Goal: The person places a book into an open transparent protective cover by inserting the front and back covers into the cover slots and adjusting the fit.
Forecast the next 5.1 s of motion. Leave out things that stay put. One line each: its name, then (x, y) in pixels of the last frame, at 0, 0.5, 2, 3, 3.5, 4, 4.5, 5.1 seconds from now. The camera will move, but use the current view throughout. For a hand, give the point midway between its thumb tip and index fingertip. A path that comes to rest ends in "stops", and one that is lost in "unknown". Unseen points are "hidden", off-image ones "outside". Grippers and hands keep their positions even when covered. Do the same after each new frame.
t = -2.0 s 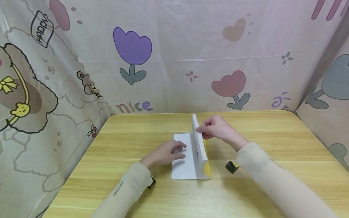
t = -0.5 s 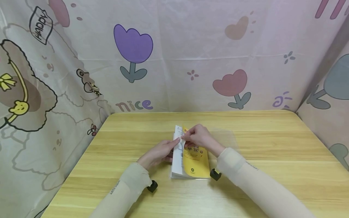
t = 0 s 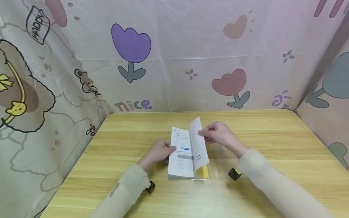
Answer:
left hand: (172, 150) (167, 154) (173, 140) (200, 144) (202, 147) (204, 148) (207, 148) (203, 148)
right hand: (196, 136) (210, 137) (207, 136) (219, 148) stops

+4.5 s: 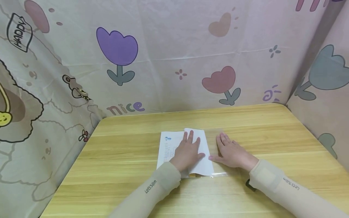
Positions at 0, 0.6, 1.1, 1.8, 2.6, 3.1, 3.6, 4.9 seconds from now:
yellow paperback book: (186, 154) (187, 153) (188, 153) (190, 153) (196, 153) (198, 153) stops
transparent plastic book cover: (213, 153) hidden hidden (215, 152) (212, 153) (212, 153) (211, 153) (205, 151)
left hand: (199, 147) (195, 147) (186, 153) (191, 152) (200, 153) (204, 155) (205, 154) (202, 151)

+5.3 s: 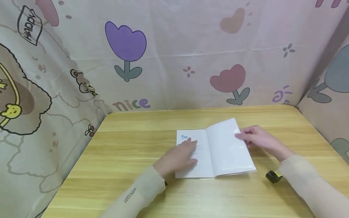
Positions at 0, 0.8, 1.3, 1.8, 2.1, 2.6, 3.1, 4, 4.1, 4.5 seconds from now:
yellow paperback book: (212, 151) (217, 150) (207, 152) (206, 152) (204, 152) (202, 151) (203, 148) (208, 144) stops
transparent plastic book cover: (214, 151) (218, 150) (210, 152) (206, 152) (204, 152) (202, 151) (203, 148) (208, 144) stops
right hand: (237, 140) (238, 129) (219, 138) (206, 154) (204, 163) (206, 169) (210, 160) (223, 157) (224, 157) (224, 160)

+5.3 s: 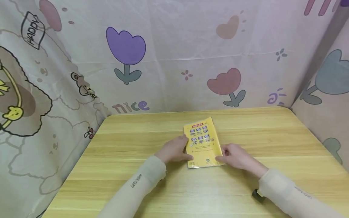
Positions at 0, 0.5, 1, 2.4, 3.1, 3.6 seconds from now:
yellow paperback book: (202, 144) (203, 144) (202, 144) (201, 150) (203, 145) (214, 143)
transparent plastic book cover: (202, 144) (203, 144) (202, 144) (201, 150) (203, 145) (214, 143)
left hand: (187, 150) (200, 130) (203, 124) (200, 124) (199, 118) (200, 116)
right hand: (218, 160) (215, 160) (215, 160) (213, 162) (225, 133) (234, 121)

